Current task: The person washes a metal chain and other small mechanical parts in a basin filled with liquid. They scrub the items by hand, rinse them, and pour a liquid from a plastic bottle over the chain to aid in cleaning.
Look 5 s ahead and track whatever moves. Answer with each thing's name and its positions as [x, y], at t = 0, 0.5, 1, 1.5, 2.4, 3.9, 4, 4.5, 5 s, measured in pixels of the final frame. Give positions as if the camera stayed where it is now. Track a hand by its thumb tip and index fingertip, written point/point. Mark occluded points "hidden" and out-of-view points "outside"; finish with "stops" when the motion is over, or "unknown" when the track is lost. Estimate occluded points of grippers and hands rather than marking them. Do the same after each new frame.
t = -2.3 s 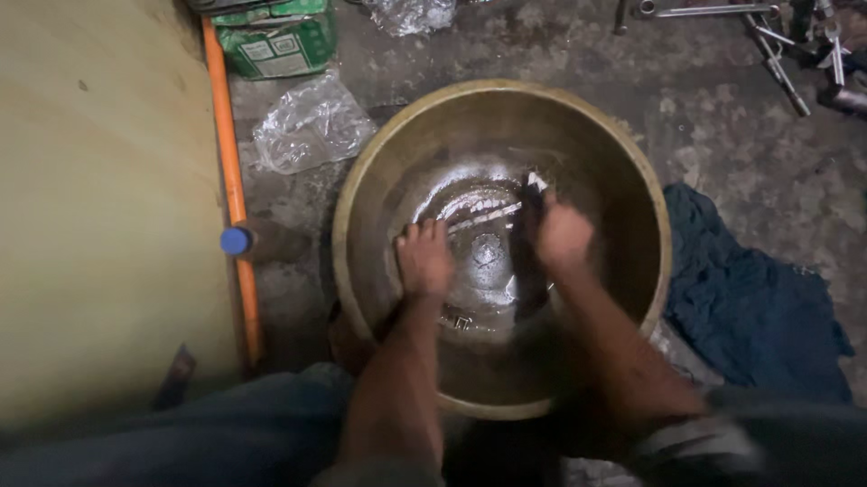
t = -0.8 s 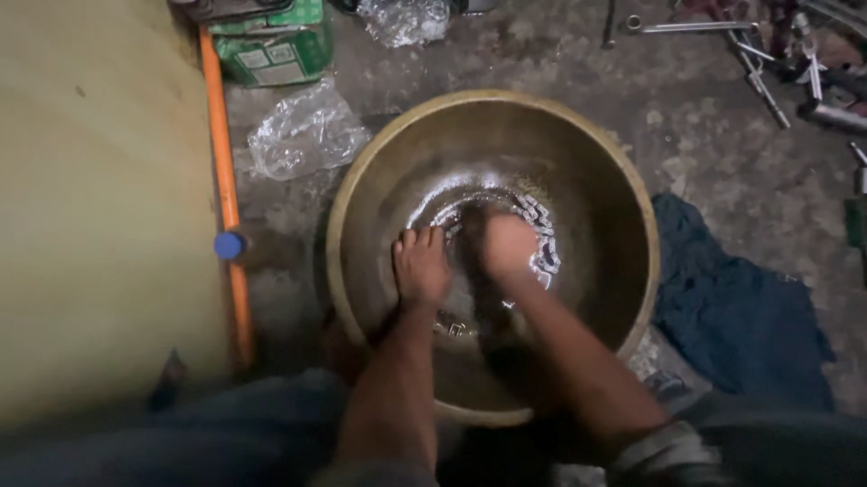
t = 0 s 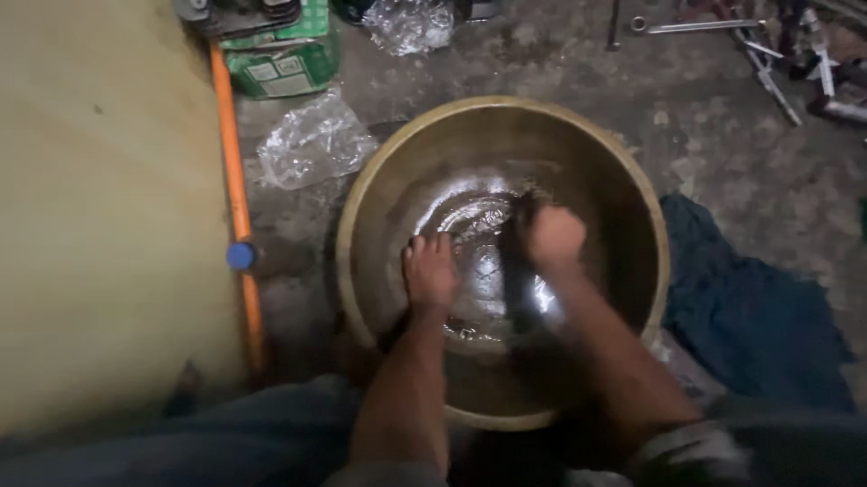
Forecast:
metal chain: [477, 230] [486, 234] [484, 211] [490, 211] [463, 198] [493, 205] [491, 198] [482, 206] [466, 198]
small dark scrubbing brush: [523, 223] [555, 233] hidden hidden [576, 272] stops
left hand: [453, 250]/[445, 242] [448, 252]/[443, 238] [429, 184]/[400, 168] [484, 209]/[482, 186] [411, 172]/[438, 149] [437, 168]/[485, 149] [441, 168]/[490, 161] [464, 175]/[488, 168] [445, 172]/[472, 167]
right hand: [517, 212]/[537, 218] [577, 220]/[597, 219] [529, 266]/[522, 235] [500, 237]/[492, 206] [567, 181]/[551, 159] [496, 205]/[490, 183] [495, 207]/[487, 190] [507, 175]/[507, 170] [475, 183]/[484, 171]

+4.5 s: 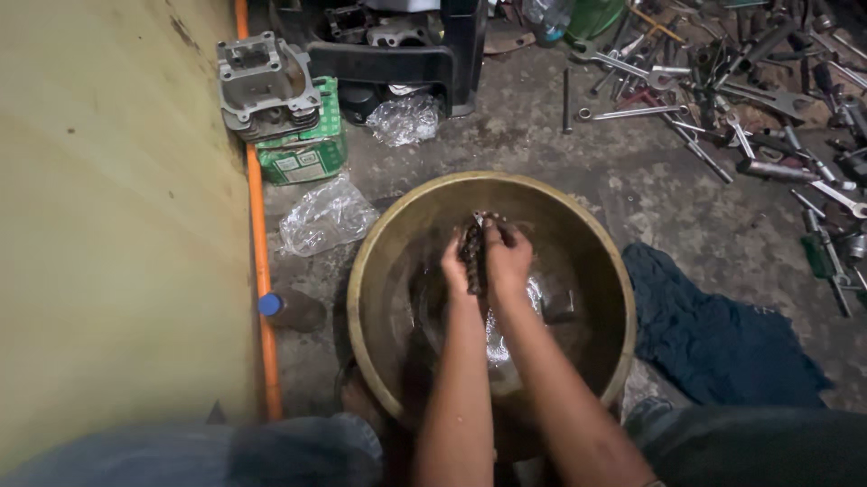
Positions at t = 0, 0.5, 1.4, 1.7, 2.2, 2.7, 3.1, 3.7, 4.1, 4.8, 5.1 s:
metal chain: [473, 253] [459, 246] [459, 251] [464, 253] [454, 249] [445, 233] [451, 230] [463, 227] [520, 229] [479, 230] [402, 230]
left hand: [456, 231]/[476, 223] [440, 229]/[462, 222] [437, 234]/[455, 221] [447, 229]/[470, 225] [426, 228]/[441, 201] [411, 207]/[444, 181] [413, 207]/[446, 177] [431, 208]/[451, 194] [476, 204]/[512, 173] [443, 212]/[467, 191] [367, 218]/[383, 187]
right hand: [489, 224]/[490, 221] [463, 231]/[470, 221] [470, 235]/[473, 226] [473, 235]/[484, 225] [510, 201]/[515, 201] [460, 242]/[466, 238] [467, 233]/[488, 220] [538, 216]/[520, 211] [536, 202]/[517, 194] [517, 214]/[504, 209] [483, 172]/[471, 166]

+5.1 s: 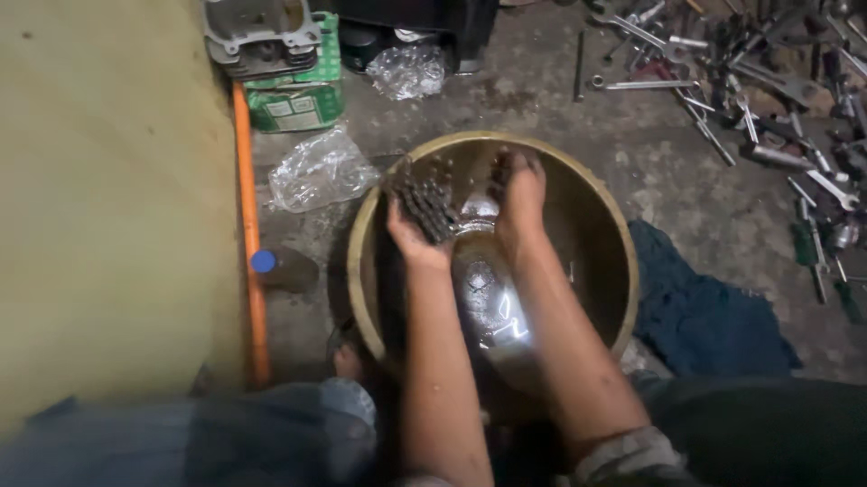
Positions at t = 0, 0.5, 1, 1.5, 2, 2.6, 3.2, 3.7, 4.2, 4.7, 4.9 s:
metal chain: [427, 208] [482, 225] [476, 225] [500, 228] [513, 216] [520, 218] [518, 208] [514, 209] [509, 210] stops
clear plastic bottle with blue cap: [286, 269] [286, 269] [414, 83] [630, 194] [697, 138] [694, 147] [666, 201] [670, 202] [693, 233] [692, 244] [694, 248]
left hand: [392, 192]/[410, 161] [447, 241]/[475, 214] [441, 209]/[464, 183] [476, 196]/[502, 193] [492, 185]/[520, 185] [492, 182]/[521, 163] [488, 172]/[520, 149] [487, 180]/[514, 163] [484, 182]/[508, 176] [476, 181]/[502, 171] [475, 185]/[496, 169]
right hand: [515, 154]/[502, 148] [328, 295]/[313, 233] [461, 91]/[461, 58] [606, 203]/[582, 167] [613, 176]/[594, 148] [610, 162]/[596, 145] [607, 214]/[622, 197] [615, 218]/[617, 192] [627, 253]/[636, 229] [610, 248]/[624, 231] [613, 263]/[628, 239]

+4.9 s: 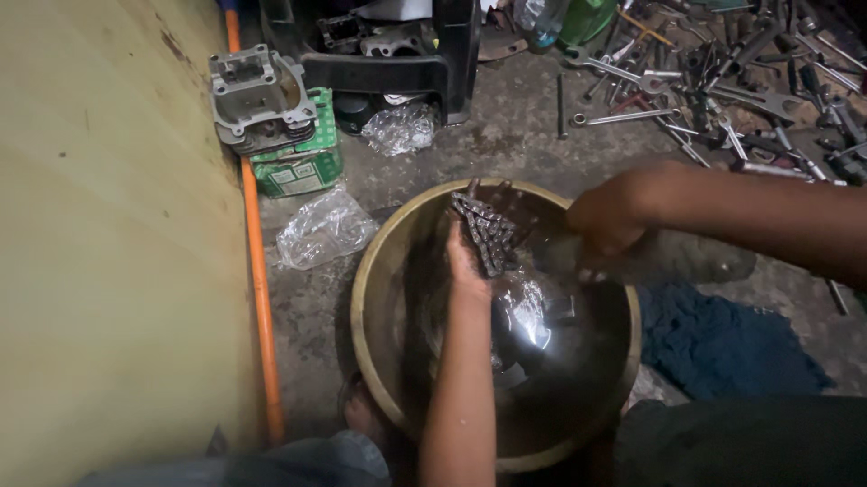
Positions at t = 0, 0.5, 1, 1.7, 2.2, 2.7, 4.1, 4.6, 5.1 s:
clear plastic bottle with blue cap: [650, 256] [635, 231] [637, 224] [630, 258] [632, 268] [620, 274] [625, 260] [624, 259] [627, 251]
left hand: [454, 212]/[473, 195] [466, 212]/[499, 211] [474, 211]/[503, 223] [445, 214]/[467, 205] [447, 218]/[469, 207] [452, 217]/[480, 209] [456, 209]/[488, 190] [447, 208]/[480, 184] [455, 211]/[491, 192]
right hand: [586, 275]/[599, 250] [574, 237]/[584, 216] [571, 239]/[587, 221] [568, 276]/[556, 252] [575, 273]/[576, 266] [552, 288]/[558, 265] [560, 273]/[556, 261] [557, 270]/[585, 259] [560, 256]/[569, 243]

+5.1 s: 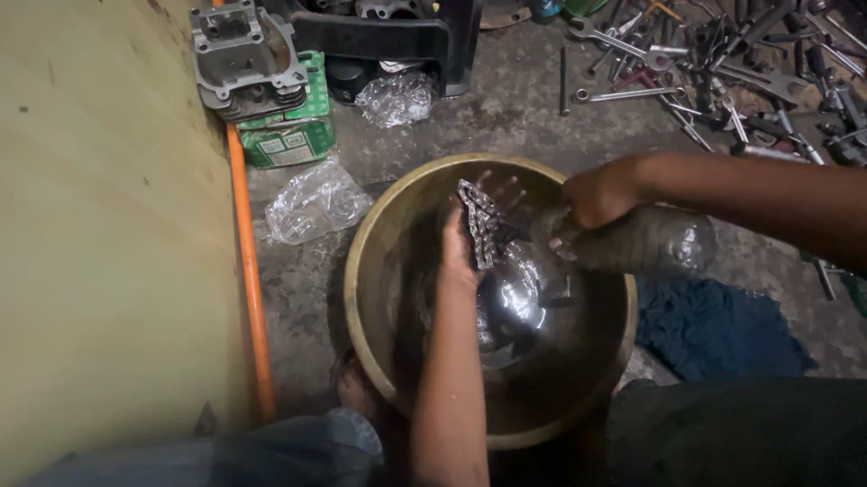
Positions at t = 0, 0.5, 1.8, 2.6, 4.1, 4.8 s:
metal chain: [480, 223] [492, 234] [488, 241] [486, 237] [483, 231] [483, 228]
clear plastic bottle with blue cap: [627, 239] [621, 229] [621, 237] [625, 239] [619, 253] [608, 250]
left hand: [452, 192]/[489, 173] [472, 202]/[505, 207] [469, 204]/[505, 202] [466, 199]/[505, 190] [457, 199]/[493, 188] [461, 199]/[495, 187]
right hand: [559, 243]/[568, 229] [553, 233]/[572, 223] [550, 242]/[572, 231] [558, 248]/[577, 226] [551, 259]/[533, 242] [541, 253]/[552, 242]

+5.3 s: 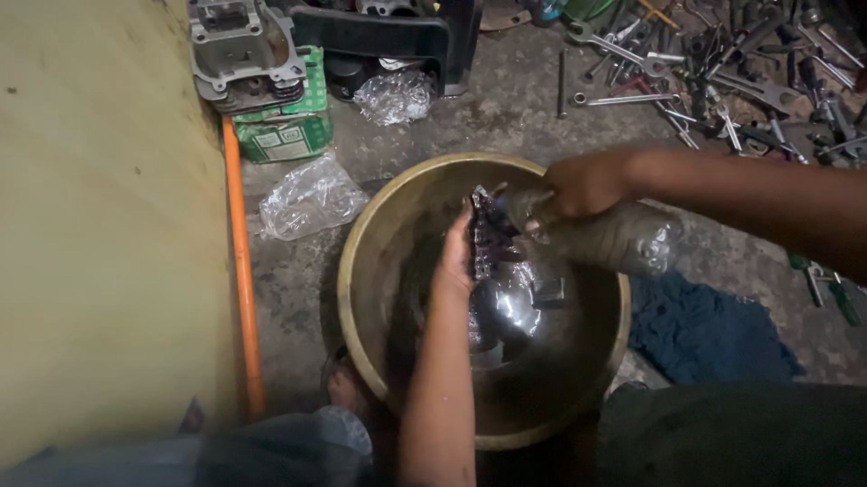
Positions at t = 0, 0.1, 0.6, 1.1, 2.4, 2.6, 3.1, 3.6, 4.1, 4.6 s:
metal chain: [486, 233] [488, 232] [478, 227] [471, 225] [462, 277] [461, 284] [476, 277] [492, 270] [473, 277] hidden
clear plastic bottle with blue cap: [593, 231] [593, 229] [619, 239] [627, 245] [567, 234] [594, 215] [590, 188] [601, 196] [599, 170] [620, 147]
left hand: [466, 199]/[499, 194] [467, 197]/[499, 190] [453, 196]/[478, 192] [441, 199]/[462, 193] [484, 243]/[477, 246] [490, 251]/[478, 255] [515, 263]/[499, 265] [522, 240]/[519, 256] [546, 226]/[546, 220] [510, 248]/[495, 237]
right hand: [530, 227]/[548, 213] [530, 225]/[550, 205] [574, 245]/[547, 242] [556, 258]/[543, 236] [565, 253]/[537, 213] [577, 230]/[547, 188] [584, 195]/[569, 146] [595, 203]/[575, 156] [598, 181]/[589, 123] [603, 156]/[617, 107]

